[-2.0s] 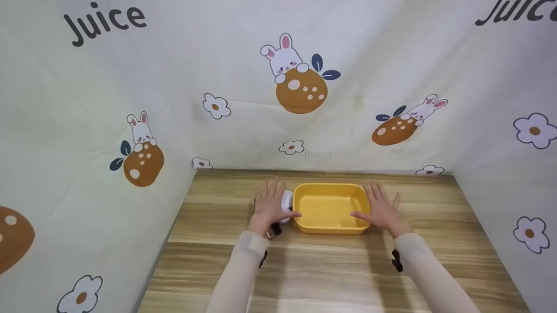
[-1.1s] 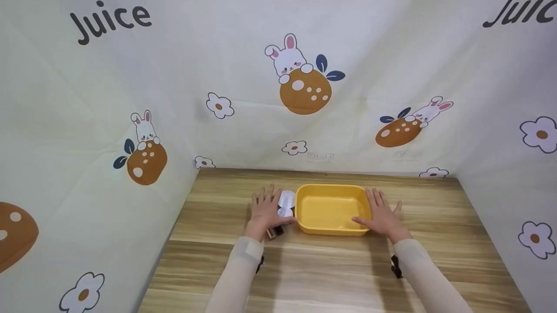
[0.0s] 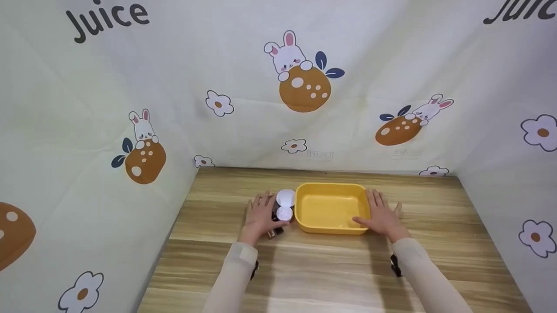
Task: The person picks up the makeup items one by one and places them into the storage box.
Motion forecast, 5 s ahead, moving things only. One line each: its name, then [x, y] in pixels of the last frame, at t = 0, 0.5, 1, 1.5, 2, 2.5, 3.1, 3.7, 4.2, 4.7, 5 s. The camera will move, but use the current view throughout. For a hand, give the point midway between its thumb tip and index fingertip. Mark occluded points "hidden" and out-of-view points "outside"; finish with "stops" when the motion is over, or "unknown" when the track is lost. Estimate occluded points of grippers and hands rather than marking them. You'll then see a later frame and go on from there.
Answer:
small white round jar: [285, 213] [285, 213] [285, 213] [285, 213] [285, 213] [287, 215] [288, 215] [288, 215] [289, 211] [288, 205] [290, 200]
left hand: [279, 211] [279, 211] [282, 213] [284, 215] [288, 217] [289, 218] [287, 217] [287, 218] [288, 214] [287, 206] [289, 201]

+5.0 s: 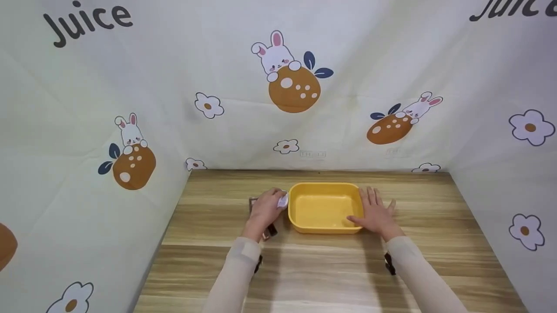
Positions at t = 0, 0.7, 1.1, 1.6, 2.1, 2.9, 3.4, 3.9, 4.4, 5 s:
small white round jar: [282, 202] [287, 195] [298, 194] [313, 192] [327, 198] [340, 201] [344, 206] [348, 212] stops
left hand: [282, 202] [287, 195] [297, 195] [312, 194] [326, 199] [337, 203] [342, 209] [346, 215] [347, 215] [340, 218]

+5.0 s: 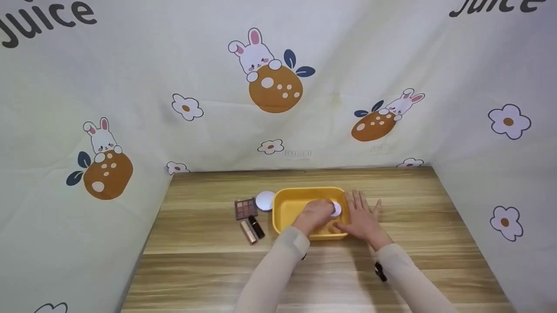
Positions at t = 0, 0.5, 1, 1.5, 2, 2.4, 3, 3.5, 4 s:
left hand: [328, 218] [329, 219] [328, 217] [322, 215] [309, 198] [290, 188] [270, 187] [263, 193] [266, 200]

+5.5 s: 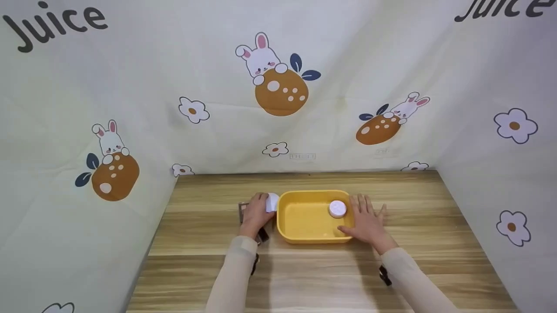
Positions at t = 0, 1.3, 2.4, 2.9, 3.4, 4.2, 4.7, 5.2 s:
large white round compact: [271, 203] [269, 190] [299, 192] [307, 197] [314, 202] [318, 205] stops
left hand: [268, 205] [266, 193] [295, 196] [304, 200] [310, 205] [314, 208] stops

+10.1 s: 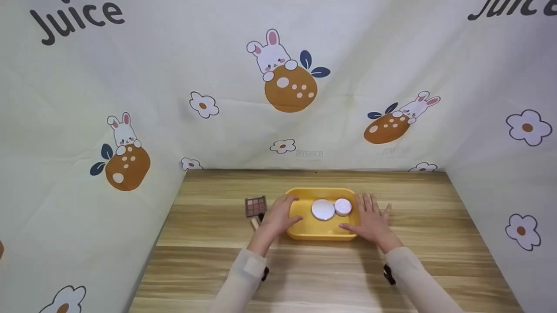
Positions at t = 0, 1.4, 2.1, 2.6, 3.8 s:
left hand: [297, 210] [269, 218] [267, 227] stops

